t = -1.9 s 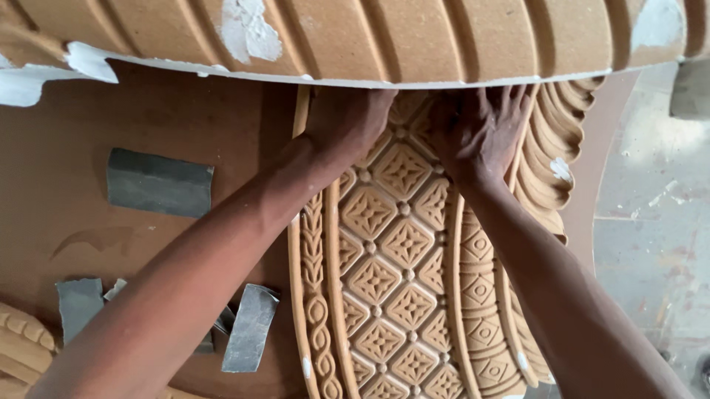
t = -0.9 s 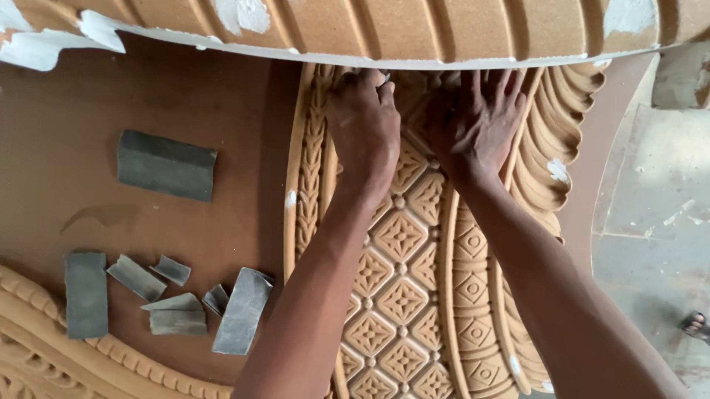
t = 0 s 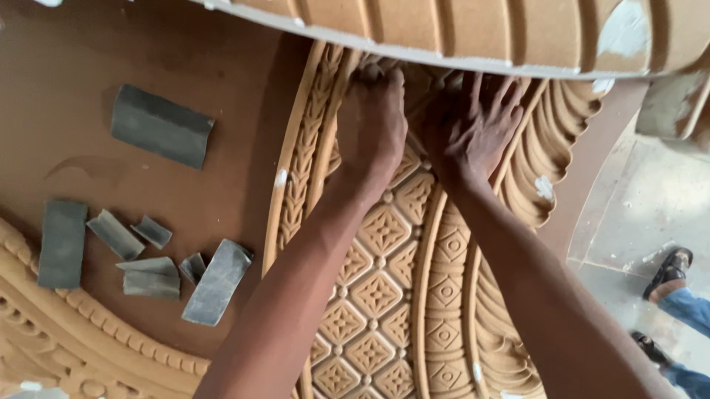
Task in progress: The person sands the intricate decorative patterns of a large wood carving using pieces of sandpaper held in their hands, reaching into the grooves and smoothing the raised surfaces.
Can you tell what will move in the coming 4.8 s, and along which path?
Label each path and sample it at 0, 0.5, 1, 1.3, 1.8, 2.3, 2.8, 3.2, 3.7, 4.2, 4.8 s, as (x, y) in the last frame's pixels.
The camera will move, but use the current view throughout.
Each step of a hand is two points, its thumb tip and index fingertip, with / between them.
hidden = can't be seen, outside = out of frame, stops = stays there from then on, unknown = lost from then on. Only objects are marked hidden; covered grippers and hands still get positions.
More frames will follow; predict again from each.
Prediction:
small folded gray sandpaper piece: hidden hidden (402, 144) (410, 153) (432, 83) (429, 80) (427, 78) (420, 75) (420, 92) (420, 110) (424, 90)
left hand: (391, 82)/(392, 82) (384, 97)/(386, 94) (403, 151)/(398, 142) (393, 152)/(401, 143) (356, 135)/(351, 64) (364, 123)/(350, 59) (364, 120)/(354, 61) (365, 100)/(353, 51) (349, 104)/(355, 57) (331, 99)/(357, 55) (335, 103)/(357, 57)
right hand: (424, 109)/(470, 64) (430, 108)/(479, 69) (431, 121)/(471, 75) (413, 160)/(400, 147) (413, 87)/(415, 69) (403, 87)/(406, 67) (402, 83)/(400, 72) (397, 79)/(406, 69) (403, 85)/(405, 80) (402, 99)/(400, 89) (400, 86)/(404, 77)

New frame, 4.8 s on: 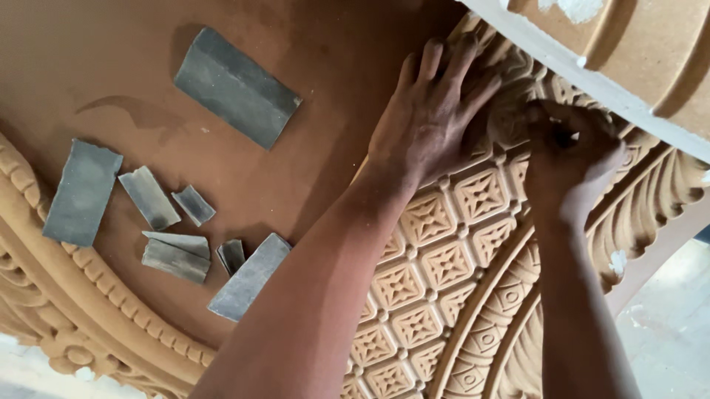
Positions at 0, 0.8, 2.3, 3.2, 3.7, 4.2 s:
small folded gray sandpaper piece: (560, 135) (551, 131) (584, 195) (584, 198) (583, 190) (591, 217)
left hand: (447, 108)/(500, 69) (452, 106)/(496, 72) (477, 156)/(502, 96) (479, 161)/(500, 95) (470, 166)/(503, 98) (488, 153)/(510, 98)
right hand: (533, 119)/(541, 112) (540, 118)/(539, 107) (561, 180)/(570, 175) (565, 177)/(561, 175) (556, 174)/(565, 174) (575, 194)/(576, 197)

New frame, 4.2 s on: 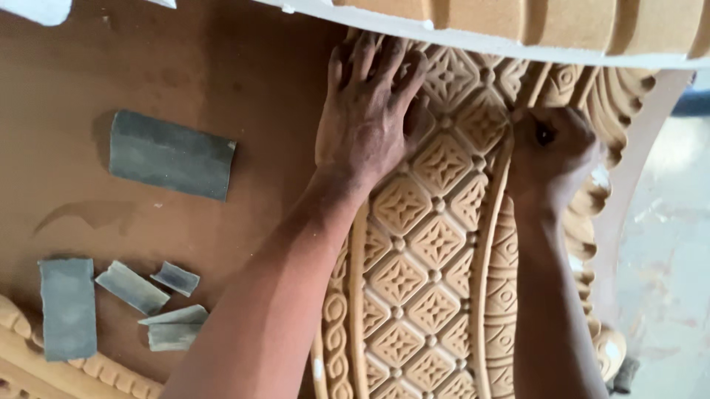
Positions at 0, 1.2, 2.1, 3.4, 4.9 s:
small folded gray sandpaper piece: (543, 133) (521, 155) (496, 165) (496, 145) (451, 261)
left hand: (421, 112)/(419, 51) (424, 100)/(418, 49) (427, 107)/(424, 49) (422, 108)/(419, 45) (589, 349)/(548, 327)
right hand: (520, 117)/(522, 119) (500, 138)/(502, 140) (481, 144)/(486, 145) (472, 131)/(475, 129) (444, 253)/(448, 245)

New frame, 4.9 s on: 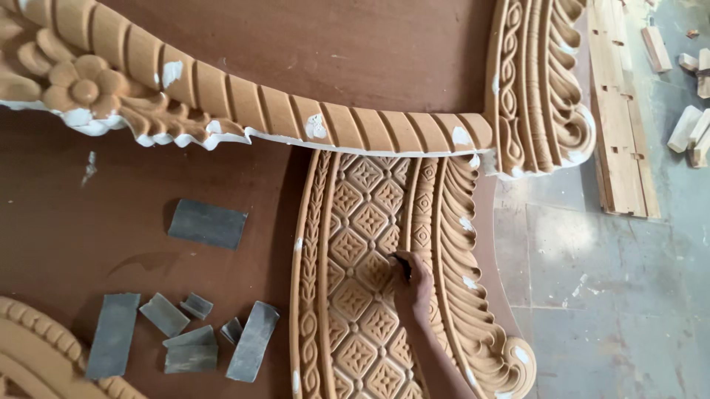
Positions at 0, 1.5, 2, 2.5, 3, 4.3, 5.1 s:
small folded gray sandpaper piece: (402, 264) (404, 285) (405, 292) (402, 292) (402, 262) hidden hidden
left hand: (430, 241)/(426, 250) (424, 286)/(410, 288) (415, 283)/(411, 289) (432, 297)/(419, 279) (411, 258)/(412, 248) (376, 167)/(375, 166) (384, 163)/(387, 149)
right hand: (395, 259)/(397, 253) (396, 280)/(396, 276) (396, 286)/(395, 282) (397, 287)/(392, 284) (421, 254)/(404, 248) (413, 144)/(434, 118) (400, 152)/(429, 127)

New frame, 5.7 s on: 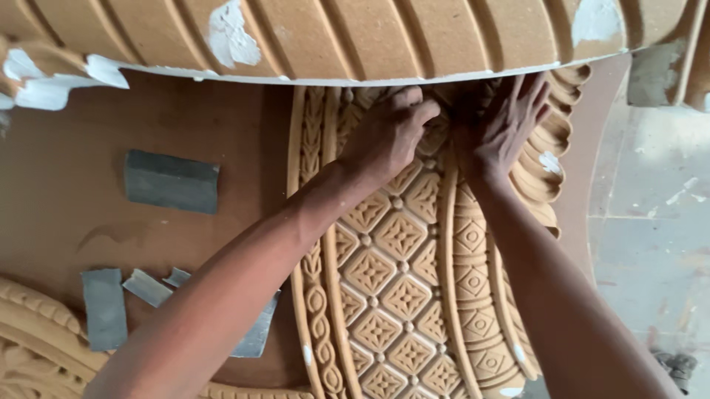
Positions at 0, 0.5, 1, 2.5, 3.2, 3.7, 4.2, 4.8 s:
small folded gray sandpaper piece: hidden hidden hidden (442, 136) (442, 139) (438, 157) (435, 162) (437, 146)
left hand: (409, 113)/(409, 132) (414, 119)/(409, 123) (413, 112)/(405, 135) (379, 127)/(399, 94) (391, 118)/(393, 80) (382, 120)/(387, 79) (382, 118)/(389, 77) (383, 127)/(387, 82)
right hand: (463, 88)/(533, 52) (471, 93)/(524, 60) (463, 92)/(519, 60) (436, 131)/(437, 128) (427, 136)/(426, 133) (425, 141)/(426, 143) (430, 151)/(425, 154) (426, 139)/(424, 138)

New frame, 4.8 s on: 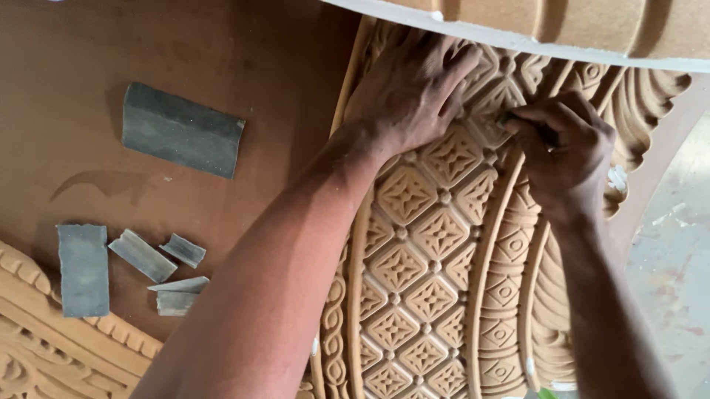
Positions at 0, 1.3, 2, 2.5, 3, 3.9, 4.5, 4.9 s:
small folded gray sandpaper piece: (532, 127) (518, 117) (528, 121) (526, 109) (529, 112) (538, 116) (477, 145) (433, 169)
left hand: (462, 91)/(486, 35) (454, 89)/(470, 48) (448, 83)/(470, 43) (438, 86)/(469, 44) (447, 81)/(474, 40) (454, 90)/(474, 36) (389, 60)/(416, 35) (390, 139)/(396, 93)
right hand: (520, 115)/(520, 114) (515, 106)/(515, 114) (506, 106)/(513, 110) (509, 91)/(509, 95) (508, 97)/(508, 94) (516, 96)/(511, 101) (468, 136)/(474, 128) (421, 152)/(422, 150)

